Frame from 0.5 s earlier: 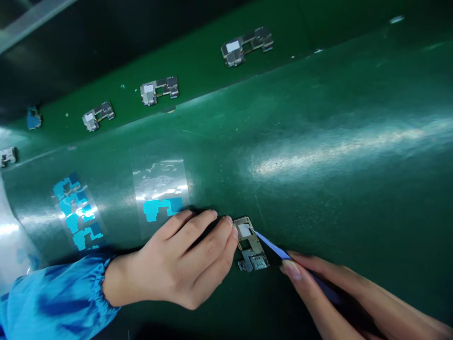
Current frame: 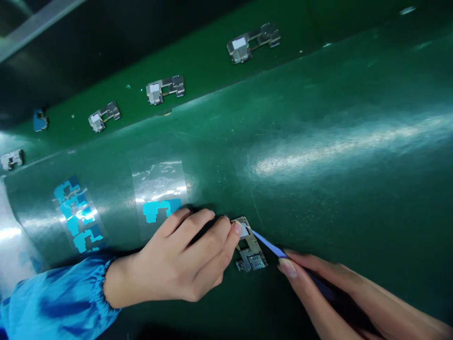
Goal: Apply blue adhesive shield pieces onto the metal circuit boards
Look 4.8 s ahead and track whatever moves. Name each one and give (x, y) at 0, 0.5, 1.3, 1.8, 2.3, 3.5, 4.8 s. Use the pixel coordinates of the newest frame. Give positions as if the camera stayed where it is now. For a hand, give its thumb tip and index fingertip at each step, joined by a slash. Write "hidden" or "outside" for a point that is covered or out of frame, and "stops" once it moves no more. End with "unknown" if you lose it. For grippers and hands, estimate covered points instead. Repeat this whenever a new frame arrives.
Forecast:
metal circuit board: (248, 245) (247, 245) (243, 262) (235, 255) (215, 272) (143, 180) (167, 217)
blue adhesive shield piece: (162, 210) (162, 210) (162, 210) (162, 210) (162, 210) hidden (172, 213)
clear plastic backing sheet: (161, 197) (161, 197) (161, 197) (161, 197) (161, 197) (161, 278) (163, 244)
left hand: (221, 258)/(237, 230) (220, 256)/(236, 228) (224, 281)/(236, 253) (220, 287)/(229, 250) (168, 311)/(163, 237) (146, 196)/(140, 169) (167, 243)/(162, 202)

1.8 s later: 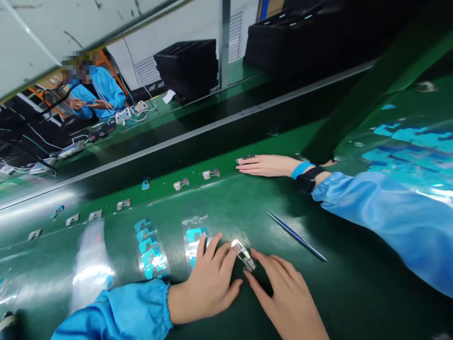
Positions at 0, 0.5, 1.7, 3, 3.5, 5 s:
metal circuit board: (243, 255) (233, 253) (193, 215) (207, 233) stops
blue adhesive shield piece: (196, 234) (196, 234) hidden (207, 232) stops
clear plastic backing sheet: (197, 241) (197, 241) (204, 271) (202, 258) stops
left hand: (239, 281)/(239, 248) (211, 280)/(204, 245) (195, 222)/(191, 210) (208, 245)/(203, 226) (208, 246)/(203, 227) (197, 231)/(203, 226)
right hand: (250, 272)/(251, 254) (243, 264)/(240, 249) (214, 236)/(203, 235) (213, 225)/(216, 229) stops

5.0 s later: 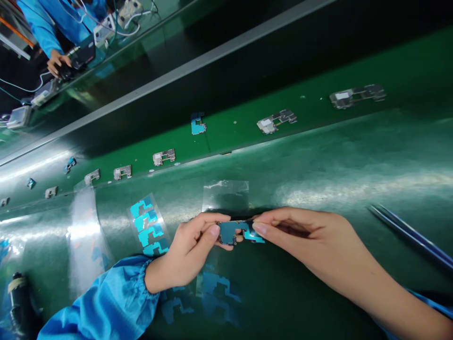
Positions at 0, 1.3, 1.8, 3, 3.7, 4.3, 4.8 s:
metal circuit board: (237, 232) (245, 242) (207, 223) (161, 119) stops
metal circuit board: (122, 173) (122, 173) (122, 173) (122, 173) (152, 164) (226, 289) (225, 257)
blue adhesive shield piece: (237, 230) (244, 239) (210, 219) (161, 119) stops
blue adhesive shield piece: (218, 284) (218, 284) (218, 284) hidden (237, 222) (253, 223) (231, 238)
clear plastic backing sheet: (223, 257) (223, 257) (223, 257) (216, 239) (234, 260) stops
left hand: (220, 229)/(231, 220) (222, 228)/(230, 227) (204, 196)/(194, 193) (218, 279)/(214, 263) (170, 159)/(147, 154) (226, 239)/(215, 218) (233, 262)/(225, 221)
right hand: (254, 225)/(253, 232) (249, 225)/(245, 217) (247, 230)/(246, 212) (249, 269)/(230, 275) (262, 234)/(260, 217) (288, 234)/(279, 222) (248, 241)/(248, 233)

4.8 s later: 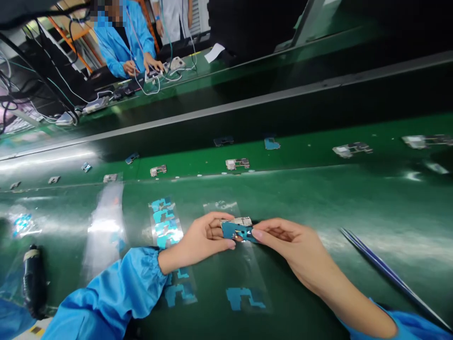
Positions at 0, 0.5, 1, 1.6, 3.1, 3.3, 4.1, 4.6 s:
left hand: (238, 249)/(234, 220) (238, 251)/(237, 223) (235, 240)/(238, 223) (226, 225)/(240, 223) stops

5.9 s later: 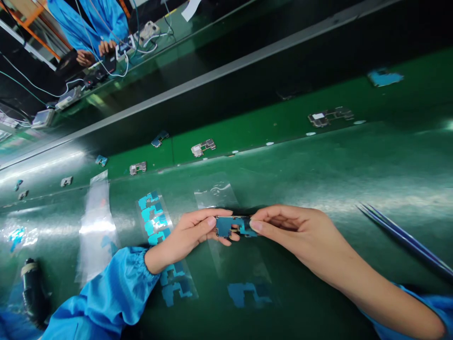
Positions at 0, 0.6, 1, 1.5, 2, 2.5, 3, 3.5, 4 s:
metal circuit board: (234, 227) (235, 227) (238, 228) (239, 228) (241, 228) (237, 243) (230, 259) (235, 258) (228, 135)
blue adhesive shield piece: (234, 226) (234, 226) (237, 226) (239, 227) (241, 226) (236, 241) (229, 256) (235, 256) (230, 134)
left hand: (217, 219)/(232, 214) (217, 220)/(233, 215) (217, 220)/(233, 213) (218, 220)/(233, 213) (219, 220)/(234, 213) (221, 222)/(232, 216) (223, 228)/(231, 220) (224, 230)/(228, 220) (221, 138)/(220, 139)
right hand: (250, 223)/(251, 228) (250, 222)/(250, 228) (248, 221)/(248, 227) (250, 221)/(249, 228) (249, 220)/(250, 227) (243, 225)/(248, 223) (240, 231)/(247, 224) (230, 242)/(231, 212) (266, 202)/(269, 180)

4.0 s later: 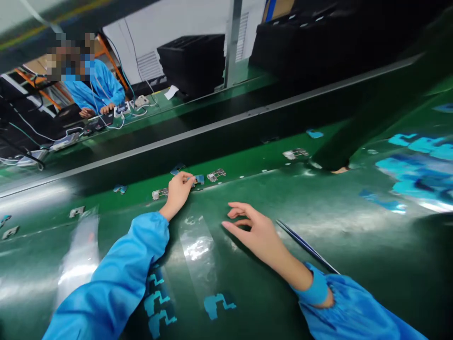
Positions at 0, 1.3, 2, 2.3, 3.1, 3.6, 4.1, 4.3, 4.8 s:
metal circuit board: (197, 179) (207, 180) stops
metal circuit board: (160, 194) (160, 194) (176, 192) (177, 186) (208, 239) stops
blue adhesive shield piece: (217, 305) hidden (217, 221) (227, 209) (217, 230) (212, 241) stops
clear plastic backing sheet: (204, 266) (197, 250) (200, 271) stops
left hand: (194, 180)/(194, 180) (192, 273)/(198, 267) (174, 195)/(173, 187) (178, 192)/(177, 184) (214, 252)/(212, 230) (213, 260)/(211, 235) stops
right hand: (224, 224)/(226, 208) (212, 267)/(200, 267) (229, 228)/(229, 220) (236, 214)/(233, 208) (225, 229)/(227, 228) (222, 239)/(225, 238) stops

